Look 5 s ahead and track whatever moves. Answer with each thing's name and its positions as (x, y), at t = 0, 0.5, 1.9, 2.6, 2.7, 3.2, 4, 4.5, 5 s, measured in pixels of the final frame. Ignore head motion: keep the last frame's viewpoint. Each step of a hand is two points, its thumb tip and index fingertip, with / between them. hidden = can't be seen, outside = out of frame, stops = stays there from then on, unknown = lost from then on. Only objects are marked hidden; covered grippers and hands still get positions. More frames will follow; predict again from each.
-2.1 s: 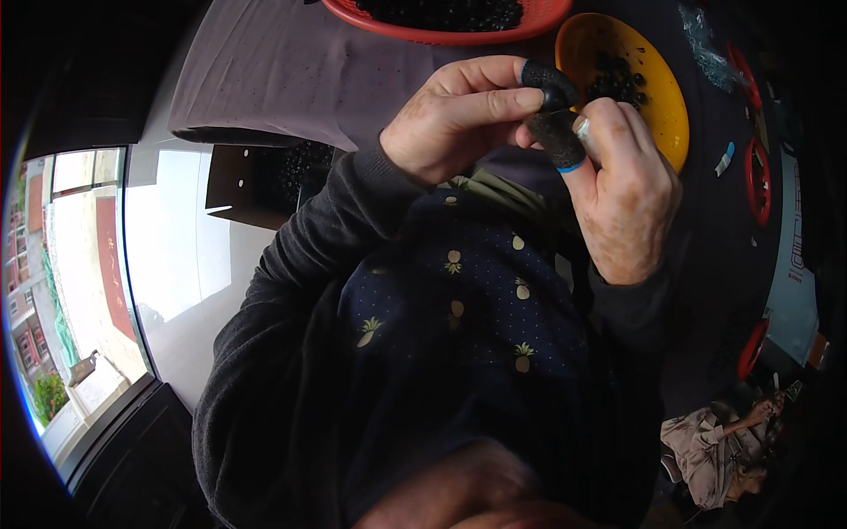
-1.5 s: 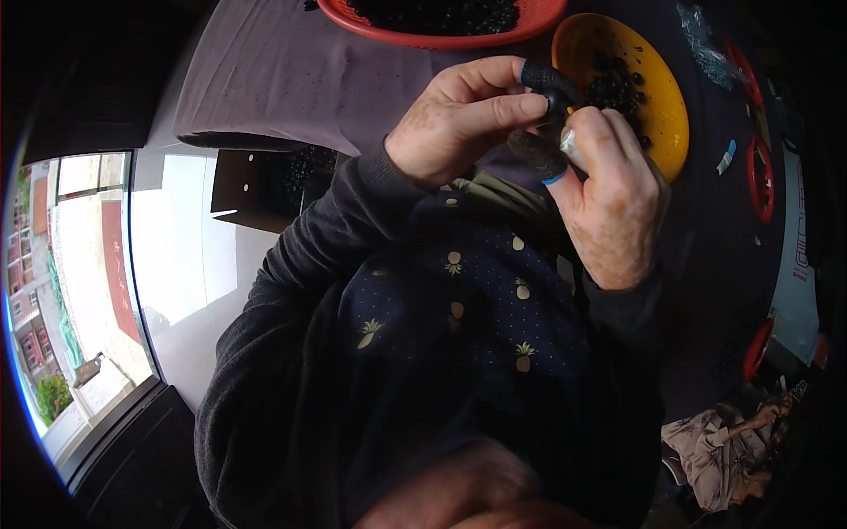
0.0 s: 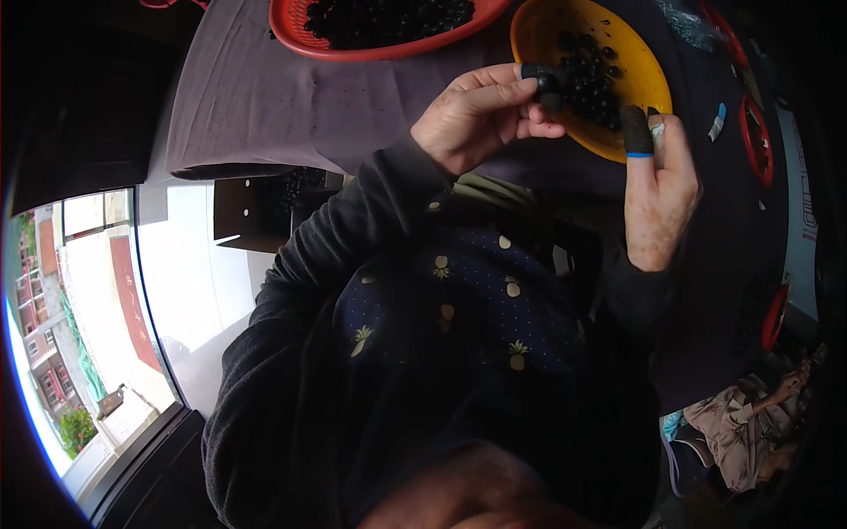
small knife with white taped handle: (656, 132) (672, 142) (579, 111) (568, 102) (558, 97) (522, 70) (489, 116) (519, 82) (527, 86)
small black rubber part: (545, 86) (582, 93) hidden hidden hidden hidden hidden hidden hidden
small black rubber part: hidden hidden hidden hidden hidden (406, 20) (460, 92) (472, 86) (471, 75)
left hand: (525, 80)/(542, 87) (572, 86)/(580, 82) (406, 21)/(410, 13) outside outside (385, 28)/(400, 3) (449, 91)/(470, 108) (444, 73)/(471, 97) (440, 75)/(477, 52)
right hand: (634, 121)/(640, 118) (656, 130)/(656, 127) (585, 128)/(573, 107) (573, 119)/(562, 98) (561, 113)/(554, 95) (527, 84)/(512, 66) (460, 130)/(465, 79) (524, 94)/(508, 51) (469, 110)/(522, 82)

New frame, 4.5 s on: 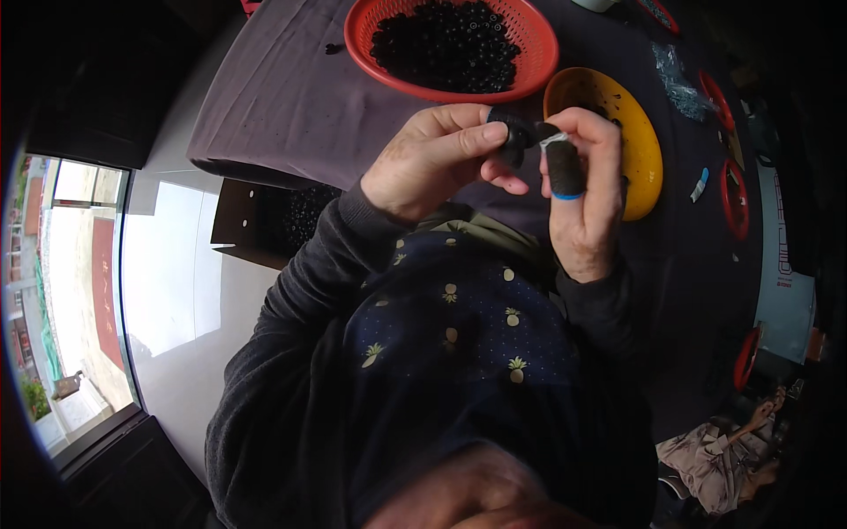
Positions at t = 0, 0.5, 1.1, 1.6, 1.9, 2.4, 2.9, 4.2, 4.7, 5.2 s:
small knife with white taped handle: (553, 139) (554, 142) (555, 145) (552, 153) (539, 169) (562, 162) (560, 160) (537, 207) hidden hidden
small black rubber part: (516, 136) (516, 128) (522, 135) (522, 138) (520, 142) (522, 142) (528, 146) (531, 154) (573, 160) hidden
left hand: (498, 122)/(513, 144) (496, 124)/(521, 111) (504, 134)/(527, 116) (505, 136)/(531, 124) (502, 138)/(528, 127) (496, 144)/(530, 130) (510, 140)/(528, 131) (513, 146)/(539, 146) (568, 166)/(565, 150) (581, 154)/(590, 132)
right hand: (555, 148)/(549, 116) (509, 154)/(550, 139) (508, 160)/(552, 146) (515, 164)/(553, 158) (510, 177)/(542, 169) (517, 172)/(563, 169) (518, 172)/(563, 165) (511, 216)/(537, 199) (578, 190)/(599, 197) (594, 197)/(608, 198)

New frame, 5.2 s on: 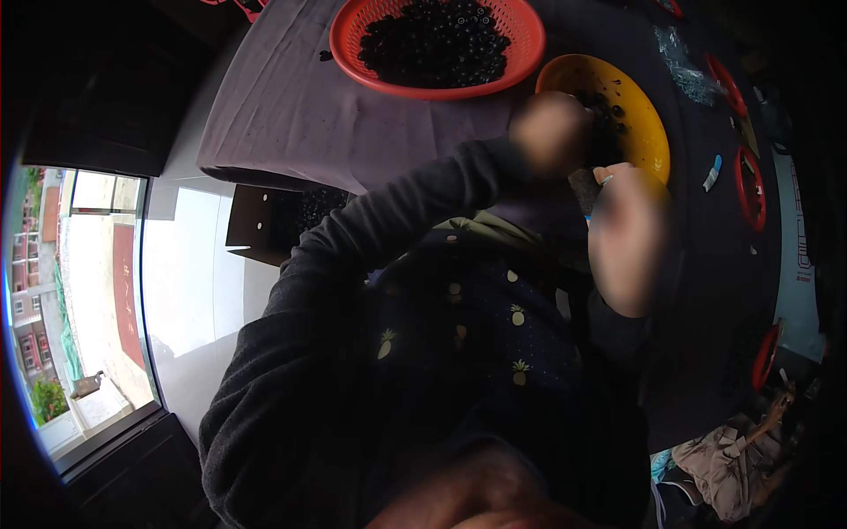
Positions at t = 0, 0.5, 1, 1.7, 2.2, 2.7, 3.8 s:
small knife with white taped handle: hidden hidden hidden (559, 145) (560, 147) (558, 153) (550, 210)
small black rubber part: hidden hidden hidden (523, 130) (529, 135) (535, 140) (548, 127)
left hand: (581, 142)/(588, 118) (454, 36)/(460, 24) (430, 48)/(442, 43) (507, 123)/(533, 125) (516, 137)/(542, 129) (518, 140)/(546, 130) (528, 121)/(559, 123)
right hand: (585, 183)/(601, 183) (577, 177)/(599, 184) (582, 182)/(604, 182) (522, 159)/(566, 153) (515, 161)/(557, 150) (520, 166)/(552, 158) (547, 208)/(537, 148)

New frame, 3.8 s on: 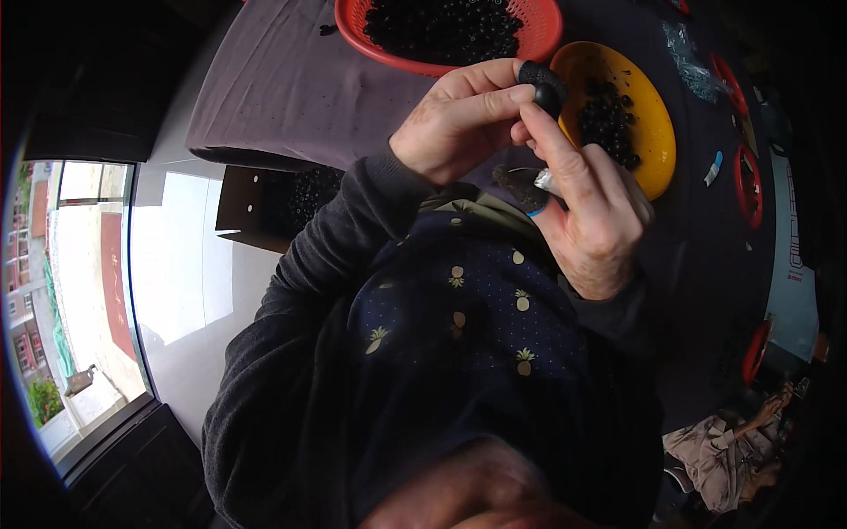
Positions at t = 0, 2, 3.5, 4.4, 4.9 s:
small knife with white taped handle: (545, 180) (596, 150) (681, 175) hidden hidden
small black rubber part: (544, 95) (570, 130) hidden hidden hidden
left hand: (524, 88)/(556, 92) (555, 131)/(577, 115) (620, 150)/(627, 123) (420, 26)/(420, 16) (451, 35)/(444, 25)
right hand: (542, 179)/(534, 114) (557, 159)/(599, 156) (671, 184)/(659, 182) (631, 177)/(636, 183) (624, 181)/(631, 184)

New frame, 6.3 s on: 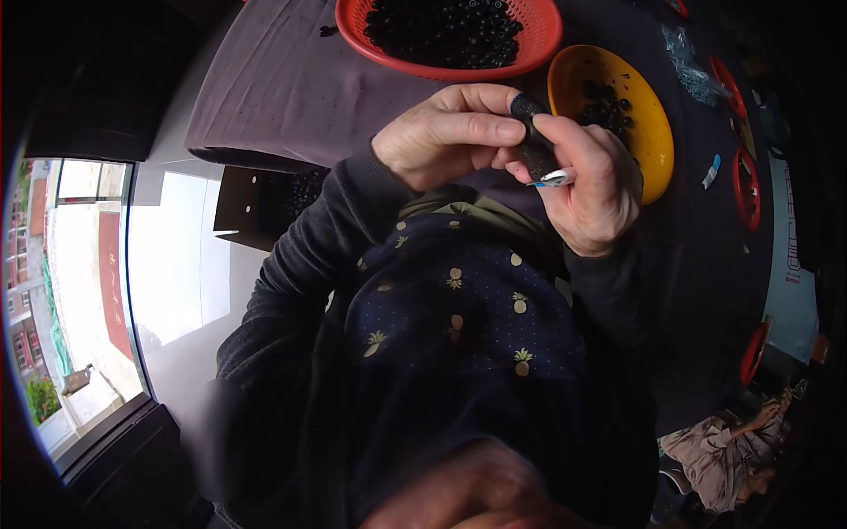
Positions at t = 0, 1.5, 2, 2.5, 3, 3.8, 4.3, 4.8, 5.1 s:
small knife with white taped handle: (556, 177) (559, 135) (556, 139) (562, 135) (562, 134) (549, 143) (570, 137) stops
right hand: (526, 146)/(545, 112) (522, 152)/(566, 134) (520, 156)/(562, 139) (528, 156)/(567, 130) (516, 154)/(564, 135) (518, 151)/(557, 140) (535, 152)/(570, 130) stops

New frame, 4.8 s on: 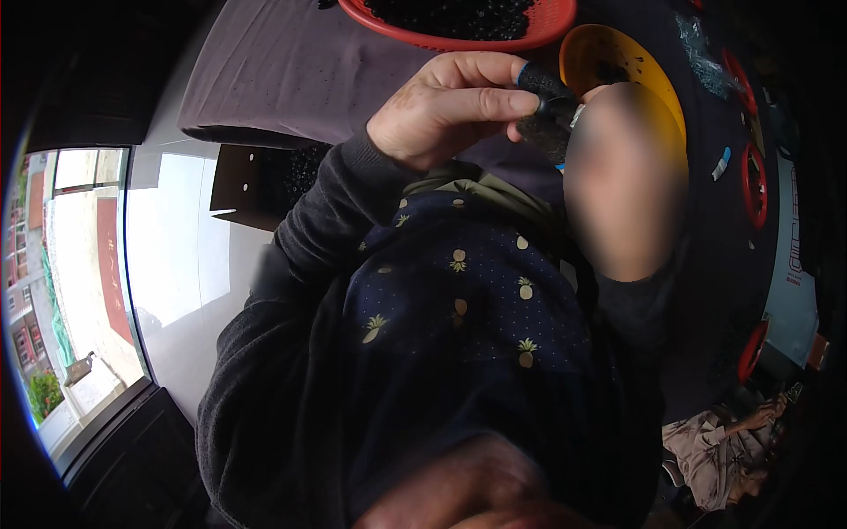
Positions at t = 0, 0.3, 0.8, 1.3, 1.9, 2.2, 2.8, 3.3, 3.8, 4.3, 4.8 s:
small knife with white taped handle: (578, 116) (580, 117) (616, 129) (612, 119) (660, 122) (673, 123) (676, 139) (673, 138) (672, 138) (661, 120) (579, 77)
small black rubber part: hidden hidden hidden hidden hidden hidden hidden hidden hidden outside (545, 51)
left hand: (516, 103)/(554, 92) (522, 102)/(559, 93) (528, 99)/(552, 97) (537, 98)/(566, 86) (607, 138)/(611, 126) (577, 53)/(574, 42) (510, 7)/(505, 3) (513, 10)/(511, 7) (517, 7)/(508, 0) outside (518, 36)/(549, 58)
right hand: (552, 137)/(579, 111) (552, 138)/(583, 116) (573, 125)/(602, 113) (568, 122)/(577, 93) (633, 128)/(636, 117) (665, 141)/(678, 122) (656, 143)/(669, 137) (652, 140)/(661, 136) (652, 141)/(660, 135) (635, 124)/(640, 120) (537, 88)/(578, 78)

